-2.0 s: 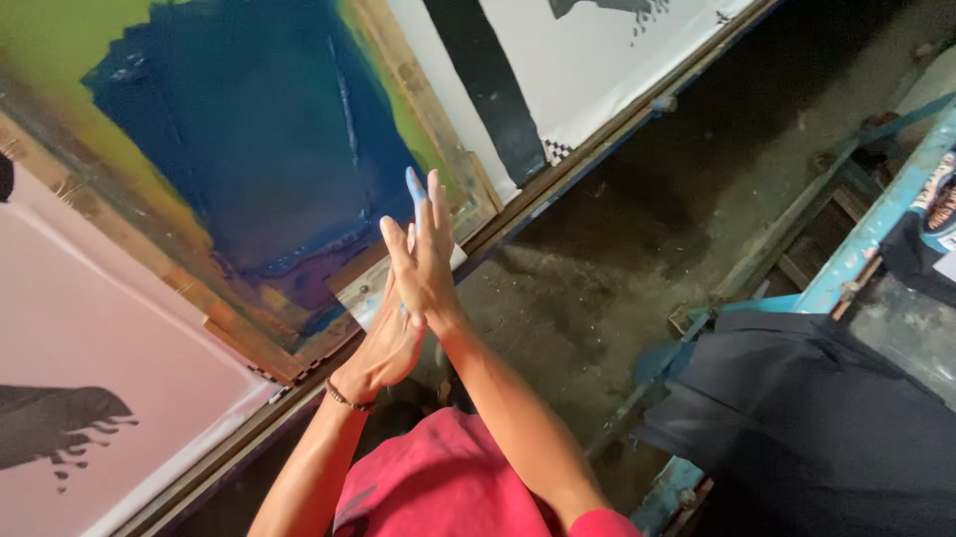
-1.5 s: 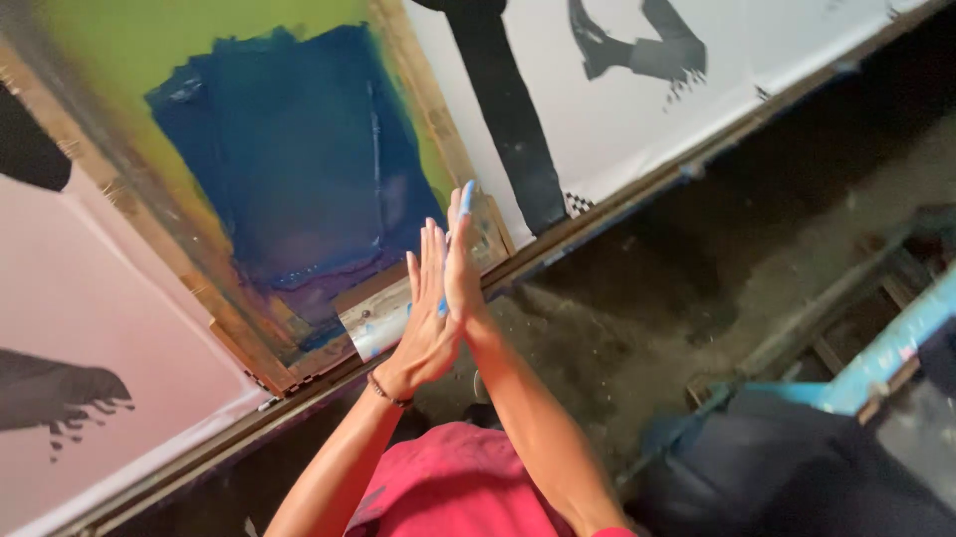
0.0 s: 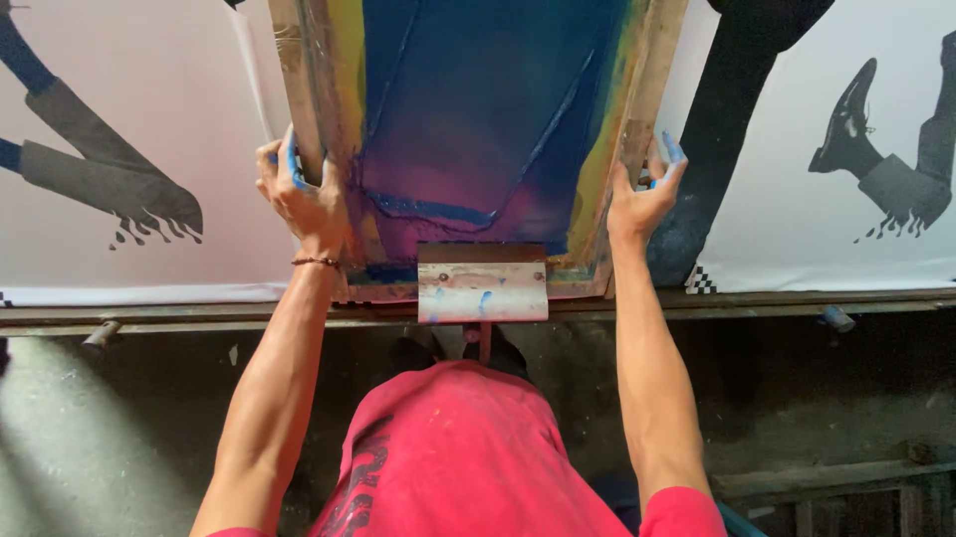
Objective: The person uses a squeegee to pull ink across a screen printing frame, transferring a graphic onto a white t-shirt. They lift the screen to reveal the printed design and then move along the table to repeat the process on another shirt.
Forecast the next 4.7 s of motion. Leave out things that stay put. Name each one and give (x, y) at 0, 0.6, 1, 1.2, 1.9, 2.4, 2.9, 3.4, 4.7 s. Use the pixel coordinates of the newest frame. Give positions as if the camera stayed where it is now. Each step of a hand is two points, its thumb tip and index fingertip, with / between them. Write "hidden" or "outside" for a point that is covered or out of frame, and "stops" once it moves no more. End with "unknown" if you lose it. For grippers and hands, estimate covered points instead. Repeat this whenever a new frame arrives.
wooden screen printing frame with blue ink: (485, 60) (481, 70) (489, 65) (488, 63) (500, 82) (499, 73) stops
left hand: (334, 152)/(295, 124) (331, 154)/(293, 126) (330, 156)/(293, 129) (332, 160)/(289, 128) (336, 177)/(290, 145) (335, 168)/(295, 130) (333, 212)/(303, 182) (167, 277)/(162, 254) (64, 278)/(74, 263)
right hand: (616, 156)/(660, 135) (618, 156)/(662, 142) (617, 165)/(657, 151) (615, 174)/(660, 159) (608, 199)/(650, 176) (621, 156)/(694, 145) (560, 182)/(578, 164) (242, 247)/(239, 245) (133, 244)/(146, 233)

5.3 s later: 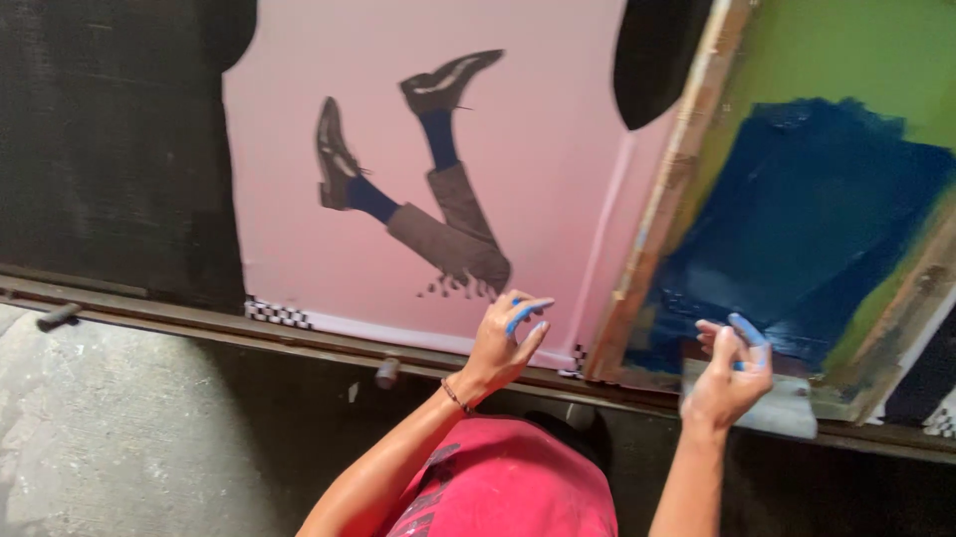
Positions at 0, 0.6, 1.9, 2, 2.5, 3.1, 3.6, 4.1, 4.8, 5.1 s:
left hand: (547, 322)/(554, 301) (647, 262)/(623, 232) (505, 318)/(506, 290) (488, 319)/(489, 291) (457, 310)/(460, 284) (451, 304)/(453, 277) stops
right hand: (723, 327)/(729, 318) (918, 304)/outside (614, 321)/(619, 308) (591, 319)/(598, 308) (533, 312)/(538, 301) (523, 305)/(528, 294) stops

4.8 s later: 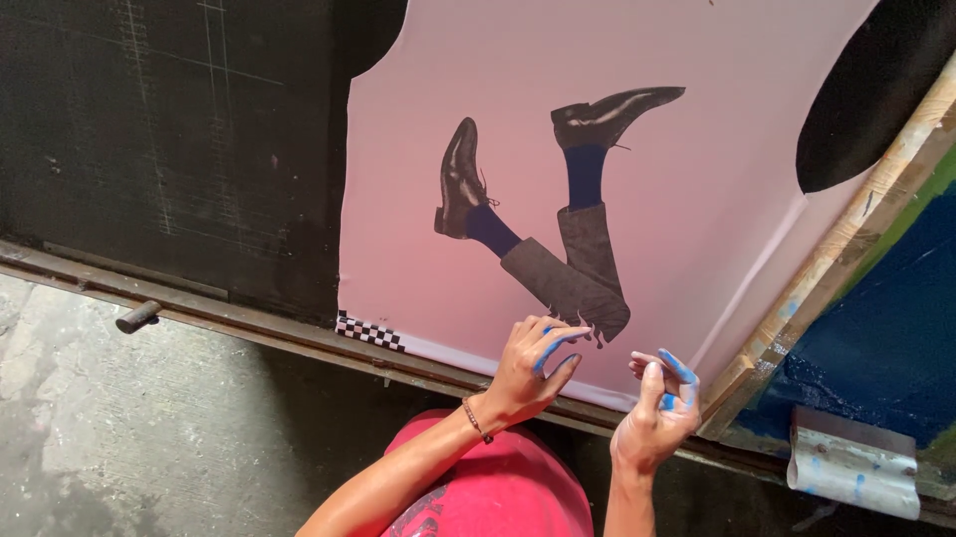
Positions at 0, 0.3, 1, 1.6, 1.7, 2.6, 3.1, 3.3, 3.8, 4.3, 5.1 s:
left hand: (579, 356)/(587, 333) (579, 355)/(588, 332) (578, 356)/(587, 332) (578, 353)/(587, 329) (578, 353)/(586, 329) (579, 350)/(589, 327) (582, 350)/(592, 328) (582, 350)/(592, 328) (585, 356)/(595, 333) (596, 369)/(607, 346) (551, 346)/(555, 323)
right hand: (657, 366)/(661, 355) (656, 366)/(661, 355) (655, 369)/(666, 380) (662, 370)/(661, 376) (663, 369)/(662, 375) (655, 362)/(653, 364) (656, 361)/(655, 364) (658, 363)/(657, 365) (661, 369)/(658, 371) (669, 387)/(660, 380) (644, 374)/(614, 372)

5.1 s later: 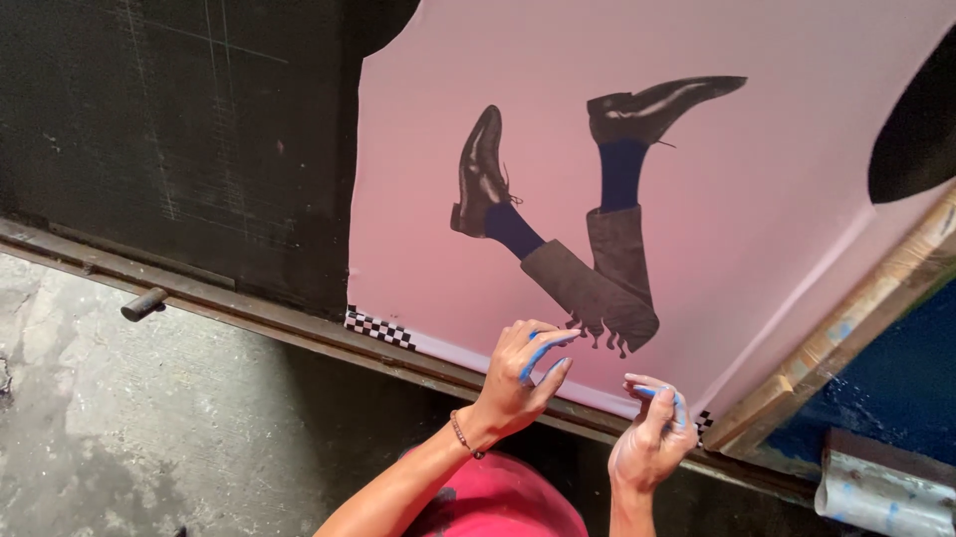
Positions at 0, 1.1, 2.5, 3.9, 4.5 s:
wooden screen printing frame with blue ink: (904, 358) (904, 358) (904, 358) (904, 358) outside
left hand: (570, 359)/(576, 334) (558, 350)/(565, 327) (577, 357)/(586, 334) (812, 366)/(816, 328) (828, 330)/(832, 297)
right hand: (670, 391)/(636, 385) (640, 375)/(615, 369) (652, 378)/(625, 373) outside outside

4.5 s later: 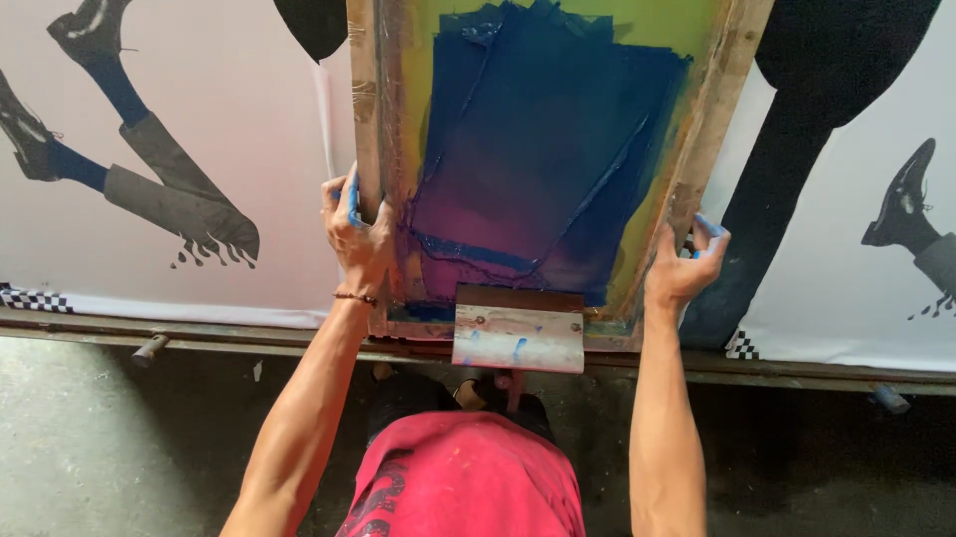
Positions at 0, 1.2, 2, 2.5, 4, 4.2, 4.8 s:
wooden screen printing frame with blue ink: (550, 119) (551, 117) (551, 115) (456, 148) stops
left hand: (391, 197)/(359, 162) (386, 202)/(357, 164) (386, 201)/(356, 165) (381, 232)/(354, 200) (194, 220)/(188, 196) stops
right hand: (665, 225)/(697, 219) (667, 225)/(698, 227) (666, 227)/(696, 226) (679, 240)/(704, 231) (323, 224)/(329, 224) (311, 217)/(316, 219) (300, 216)/(305, 218)

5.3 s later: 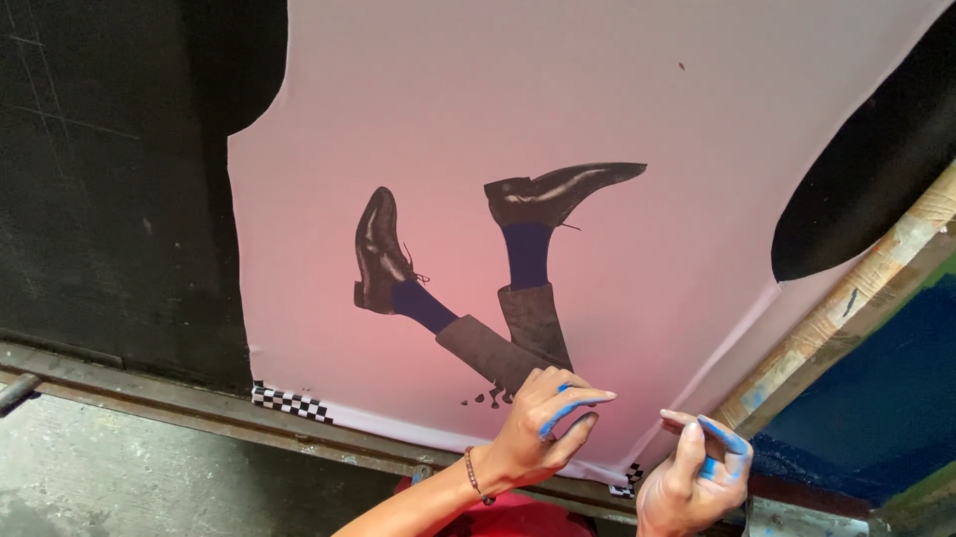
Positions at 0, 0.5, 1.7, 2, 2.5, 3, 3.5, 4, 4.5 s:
left hand: (593, 412)/(611, 397) (590, 409)/(607, 394) (593, 414)/(610, 398) (592, 414)/(610, 399) (585, 427)/(602, 412) (586, 449)/(601, 419) (618, 494)/(635, 470) outside/(745, 519) outside
right hand: (697, 428)/(700, 426) (688, 419)/(689, 418) (680, 420)/(678, 419) (679, 421)/(679, 419) (683, 429)/(684, 430) (703, 456)/(706, 452) (784, 510)/(794, 488) outside outside

